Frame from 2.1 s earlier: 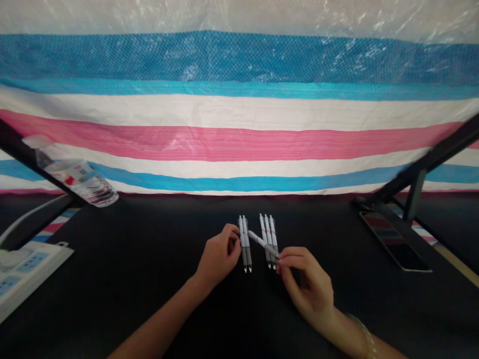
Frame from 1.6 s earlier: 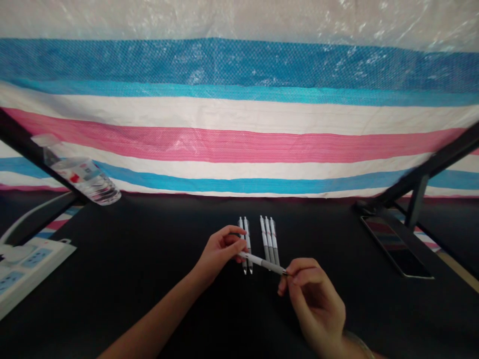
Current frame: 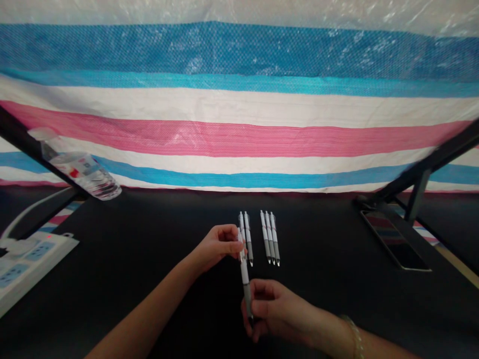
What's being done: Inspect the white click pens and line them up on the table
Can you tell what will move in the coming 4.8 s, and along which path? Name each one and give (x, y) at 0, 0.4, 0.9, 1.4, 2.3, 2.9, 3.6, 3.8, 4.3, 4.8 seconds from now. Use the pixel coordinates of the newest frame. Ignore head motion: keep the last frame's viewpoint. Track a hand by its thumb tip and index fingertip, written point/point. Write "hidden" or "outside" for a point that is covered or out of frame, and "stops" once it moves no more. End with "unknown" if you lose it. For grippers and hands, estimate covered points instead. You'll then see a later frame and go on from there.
white click pen with gray grip: (245, 273) (244, 274) (244, 271) (244, 272) (240, 263) (246, 265) (245, 266) (243, 265) (244, 266) (242, 261)
left hand: (246, 247)/(237, 244) (247, 246)/(239, 244) (246, 244)/(238, 242) (246, 243)/(237, 241) (230, 217)/(225, 219) (247, 245)/(240, 243) (242, 243)/(239, 242) (241, 242)/(238, 240) (241, 240)/(237, 238) (240, 238)/(237, 237)
right hand: (250, 305)/(246, 307) (249, 304)/(245, 304) (250, 308)/(243, 305) (251, 303)/(243, 304) (248, 328)/(251, 313) (252, 312)/(253, 304) (251, 287)/(245, 308) (252, 294)/(246, 301) (249, 308)/(247, 304) (251, 288)/(245, 301)

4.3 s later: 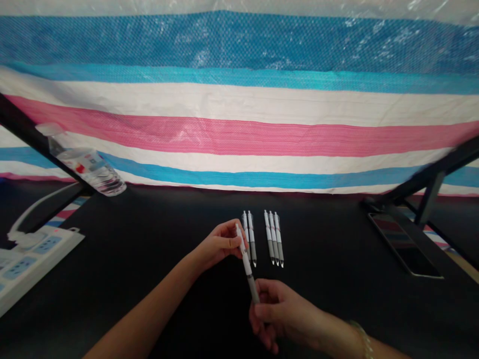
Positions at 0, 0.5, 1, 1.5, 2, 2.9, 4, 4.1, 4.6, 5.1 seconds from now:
white click pen with gray grip: (248, 266) (246, 261) (248, 261) (247, 264) (249, 254) (242, 246) (239, 239) (239, 237) (243, 240) (246, 233)
left hand: (245, 240)/(241, 238) (244, 238)/(240, 237) (243, 238)/(240, 236) (242, 243)/(239, 239) (249, 238)/(248, 227) (243, 224)/(236, 210) (240, 220)/(232, 207) (241, 222)/(232, 206) (252, 247)/(254, 229) (261, 266)/(263, 243)
right hand: (252, 310)/(250, 305) (255, 289)/(248, 301) (258, 285)/(256, 314) (255, 294)/(255, 315) (261, 275)/(248, 297) (256, 299)/(245, 301) (255, 300)/(255, 308) (255, 301)/(254, 308) (257, 307)/(254, 309) (270, 275)/(260, 275)

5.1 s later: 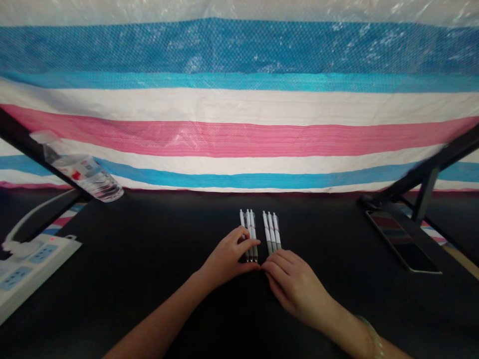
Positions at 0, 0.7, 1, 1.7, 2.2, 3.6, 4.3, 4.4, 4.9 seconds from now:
white click pen with gray grip: (268, 236) (268, 239) (273, 243) (254, 257) (249, 263) (246, 267) stops
left hand: (260, 268)/(262, 245) (260, 265)/(261, 241) (243, 234)/(246, 222) (243, 235)/(234, 257) (236, 233)/(242, 252) (239, 231)/(234, 251) (238, 230)/(233, 250) (237, 229)/(233, 250) (234, 226)/(230, 247)
right hand: (270, 277)/(260, 277) (267, 271)/(265, 274) (285, 264)/(280, 262) (280, 272)/(274, 265) (266, 287)/(267, 310) (257, 294)/(254, 303) (258, 289)/(252, 300) (258, 284)/(254, 300) (255, 306)/(260, 301)

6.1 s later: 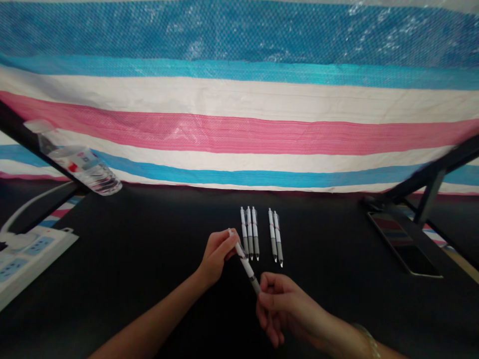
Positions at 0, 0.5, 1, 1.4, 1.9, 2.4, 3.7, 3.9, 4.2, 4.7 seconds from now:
white click pen with gray grip: (247, 266) (245, 264) (245, 263) (244, 262) (243, 261) (246, 262) (241, 250) (241, 249) (238, 246) (232, 237)
left hand: (238, 233)/(234, 253) (233, 230)/(231, 249) (233, 230)/(230, 248) (233, 229)/(231, 247) (232, 229)/(230, 248) (234, 229)/(234, 248) (245, 230)/(238, 216) (244, 227)/(236, 213) (241, 225)/(233, 212) (237, 221)/(230, 203)
right hand: (256, 296)/(263, 297) (255, 291)/(257, 299) (258, 283)/(250, 304) (258, 283)/(249, 299) (257, 285)/(252, 310) (258, 285)/(264, 316) (261, 297)/(246, 284) (260, 296)/(246, 284) (260, 298)/(244, 285) (257, 303)/(245, 298)

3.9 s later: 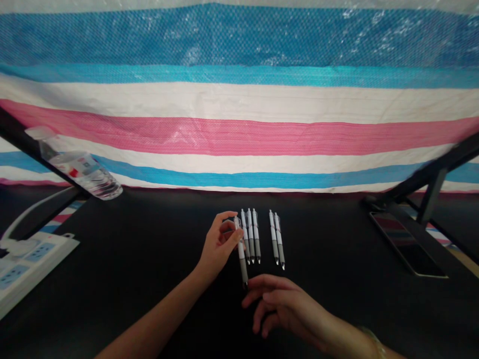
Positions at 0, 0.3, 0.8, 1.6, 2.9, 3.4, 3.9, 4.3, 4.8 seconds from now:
white click pen with gray grip: (242, 252) (239, 249) (232, 240) (242, 239) stops
white click pen with gray grip: (274, 237) (274, 237) (274, 237) (274, 237) (306, 255) (249, 269) (245, 268) (246, 268) (249, 274)
left hand: (244, 230)/(236, 216) (241, 228)/(234, 215) (237, 223)/(230, 206) (239, 234)/(243, 221) (284, 300)/(279, 314) (230, 251)/(238, 280) (228, 242)/(226, 269) (228, 242)/(228, 268) (234, 240)/(229, 267)
right hand: (262, 299)/(247, 288) (262, 302)/(246, 289) (259, 307)/(246, 302) (280, 275)/(262, 262) (338, 254)/(345, 258) (278, 279)/(271, 273) (263, 283)/(260, 312) (265, 287)/(262, 310) (267, 281)/(241, 317)

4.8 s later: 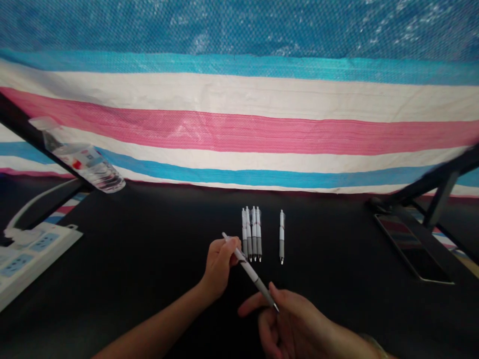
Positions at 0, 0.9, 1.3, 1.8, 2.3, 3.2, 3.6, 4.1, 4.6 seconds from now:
white click pen with gray grip: (251, 272) (256, 281) (256, 279) (242, 272) (245, 275) (245, 274) (245, 274) (247, 279) (242, 273)
left hand: (236, 237)/(230, 264) (245, 242)/(237, 267) (247, 246)/(236, 272) (238, 234)/(228, 257) (241, 238)/(232, 261) (239, 235)/(231, 258) (237, 234)/(230, 257) (235, 230)/(227, 253) (225, 221)/(217, 243)
right hand: (268, 279)/(241, 314) (267, 290)/(248, 323) (261, 295)/(264, 319) (259, 296)/(250, 311) (256, 307)/(248, 317) (256, 305)/(250, 313) (256, 305)/(251, 313) (256, 331)/(260, 317) (258, 343)/(262, 321)

